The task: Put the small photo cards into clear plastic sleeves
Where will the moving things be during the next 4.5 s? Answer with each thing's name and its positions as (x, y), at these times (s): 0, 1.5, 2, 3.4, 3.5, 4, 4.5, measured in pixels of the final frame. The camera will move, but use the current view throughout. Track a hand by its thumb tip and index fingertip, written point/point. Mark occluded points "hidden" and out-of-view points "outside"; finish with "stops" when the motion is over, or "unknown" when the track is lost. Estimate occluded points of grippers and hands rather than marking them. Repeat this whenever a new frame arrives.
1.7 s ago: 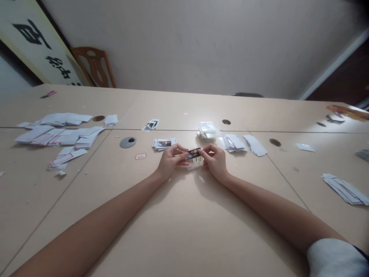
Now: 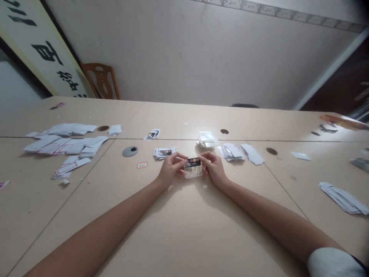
left hand: (189, 161)/(186, 161) (192, 167)/(185, 158) (193, 166)/(185, 158) (193, 169)/(188, 161) (194, 169)/(188, 161) (192, 171)/(196, 159) (191, 170)/(195, 159)

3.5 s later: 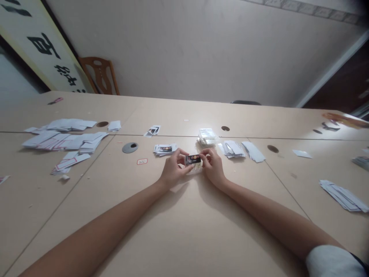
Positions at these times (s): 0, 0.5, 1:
left hand: (195, 166)/(188, 158) (192, 167)/(196, 156) (192, 167)/(195, 155)

